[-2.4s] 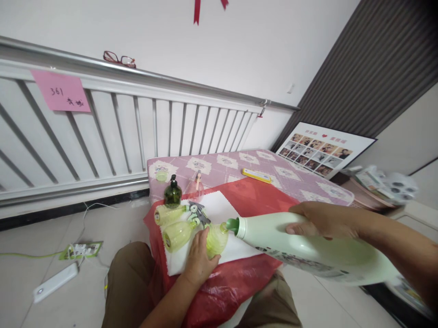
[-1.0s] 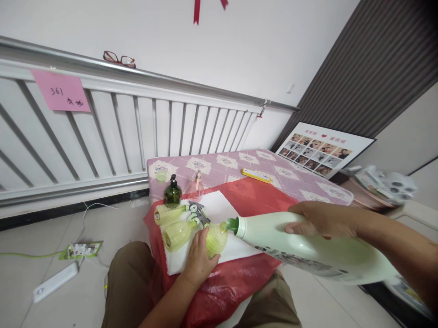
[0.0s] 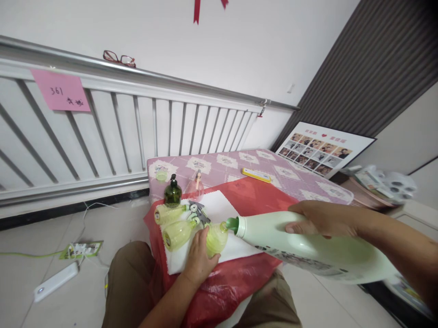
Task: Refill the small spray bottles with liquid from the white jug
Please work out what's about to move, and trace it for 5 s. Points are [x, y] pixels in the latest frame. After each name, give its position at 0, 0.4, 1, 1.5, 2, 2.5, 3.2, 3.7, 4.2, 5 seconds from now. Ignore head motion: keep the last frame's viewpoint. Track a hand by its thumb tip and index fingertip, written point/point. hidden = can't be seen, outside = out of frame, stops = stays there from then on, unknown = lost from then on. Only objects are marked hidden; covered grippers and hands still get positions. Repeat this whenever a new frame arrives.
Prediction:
white detergent jug: [313, 245] [313, 245] [312, 245] [313, 245] [313, 245] [313, 246] [308, 248] [265, 210] [237, 197] [238, 195]
left hand: [215, 253]/[207, 226] [215, 253]/[207, 227] [215, 253]/[207, 227] [215, 253]/[207, 227] [215, 253]/[207, 227] [215, 253]/[208, 227] [214, 253]/[206, 227] [214, 253]/[205, 227] [214, 255]/[206, 228] [206, 240]/[199, 220]
right hand: [284, 227]/[295, 229] [284, 228]/[295, 229] [283, 227]/[295, 229] [284, 227]/[295, 228] [285, 227]/[295, 229] [286, 226]/[295, 229] [290, 230]/[292, 232] [272, 196]/[276, 202] [243, 200]/[244, 198] [258, 242]/[257, 237]

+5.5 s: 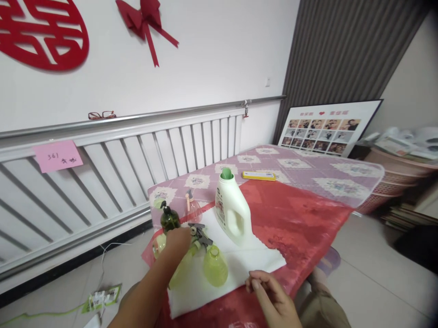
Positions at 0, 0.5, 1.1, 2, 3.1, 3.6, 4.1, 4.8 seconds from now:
grey and green trigger spray head: [195, 231] [195, 226] [213, 231] [250, 216] [228, 256] [225, 256] [218, 252] [212, 249]
left hand: [193, 236]/[189, 238] [187, 230]/[184, 235] [192, 248]/[197, 253] [214, 277]/[202, 248] [221, 281]/[209, 248] [219, 279]/[209, 249] [219, 282]/[212, 252] [217, 258]/[213, 250]
right hand: [253, 280]/[249, 276] [252, 286]/[248, 284] [228, 251]/[226, 239] [224, 220]/[228, 211] [209, 256]/[205, 243] [210, 257]/[205, 247] [209, 255]/[212, 248] [209, 255]/[216, 250]

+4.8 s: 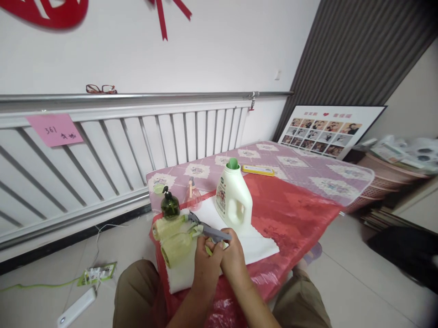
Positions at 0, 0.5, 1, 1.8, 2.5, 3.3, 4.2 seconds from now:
grey and green trigger spray head: [213, 234] [214, 231] [216, 229] [217, 230] [222, 235] [223, 237] [221, 234]
left hand: [220, 243]/[216, 235] [216, 240]/[216, 229] [210, 240]/[212, 232] [217, 242]/[216, 232] [220, 243]/[215, 232] [216, 241]/[212, 235] [214, 238]/[211, 233]
right hand: [211, 239]/[219, 235] [218, 242]/[211, 224] [216, 242]/[213, 233] [217, 242]/[212, 228] [216, 245]/[216, 229] [214, 244]/[216, 233] [217, 244]/[216, 227]

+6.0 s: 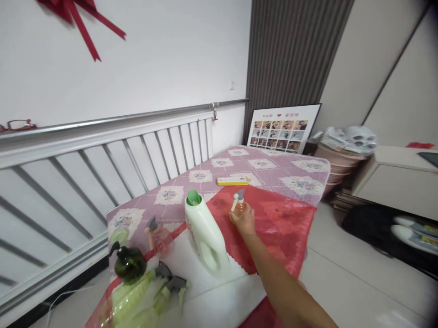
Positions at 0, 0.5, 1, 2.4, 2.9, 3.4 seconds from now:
smooth translucent yellow bottle: [144, 316] [144, 316] [139, 324] outside outside [190, 316]
grey and green trigger spray head: [176, 287] [176, 287] [176, 287] [192, 265] [168, 271] [170, 280]
right hand: [231, 211]/[242, 201] [244, 247]/[258, 233] [195, 319]/[191, 301] [189, 266]/[191, 250] [172, 275]/[169, 259] [213, 309]/[211, 293]

